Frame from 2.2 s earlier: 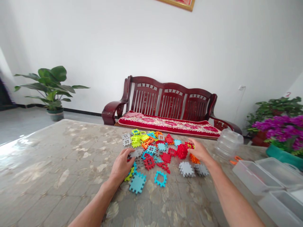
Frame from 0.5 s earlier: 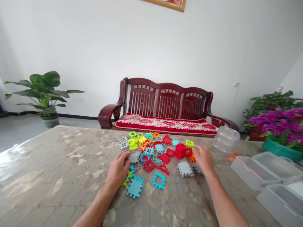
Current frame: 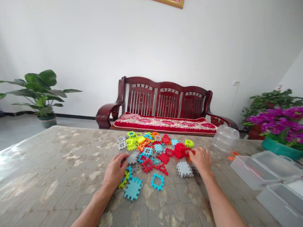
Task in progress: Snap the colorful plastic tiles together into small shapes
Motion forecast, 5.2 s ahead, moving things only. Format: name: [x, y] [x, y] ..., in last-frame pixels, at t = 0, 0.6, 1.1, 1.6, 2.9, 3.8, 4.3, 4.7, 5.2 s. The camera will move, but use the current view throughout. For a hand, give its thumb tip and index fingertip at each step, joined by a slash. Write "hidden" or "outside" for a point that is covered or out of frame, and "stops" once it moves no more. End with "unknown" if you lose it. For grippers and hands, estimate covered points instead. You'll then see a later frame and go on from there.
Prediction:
solid gray square tile: [133, 158] [133, 158] [133, 158] [133, 158] [133, 158] [133, 158] [130, 153] [129, 149] [127, 145]
left hand: [126, 160]/[130, 156] [126, 160]/[130, 157] [126, 160]/[130, 157] [126, 161]/[130, 157] [126, 162]/[131, 158] [126, 157]/[130, 152] [139, 156]/[137, 149] unknown
right hand: [190, 151]/[192, 151] [191, 150]/[190, 150] [190, 144]/[187, 142] [187, 148]/[183, 145] [145, 183]/[144, 175] [149, 173]/[146, 167] stops

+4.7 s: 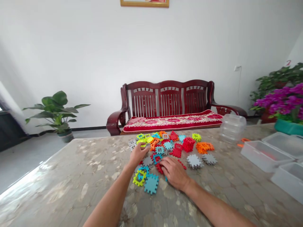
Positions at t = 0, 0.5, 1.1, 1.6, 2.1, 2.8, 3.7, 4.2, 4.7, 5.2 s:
solid gray square tile: [141, 150] [138, 146] [149, 152] [161, 158] [182, 140] [208, 155] [206, 157] stops
right hand: [163, 167]/[159, 166] [163, 167]/[159, 165] [165, 163]/[161, 153] [163, 165]/[160, 151] [183, 148]/[181, 137] [215, 161]/[207, 152] [163, 170]/[159, 158] [160, 169]/[157, 159] [161, 152]/[160, 144] [158, 154]/[157, 145]

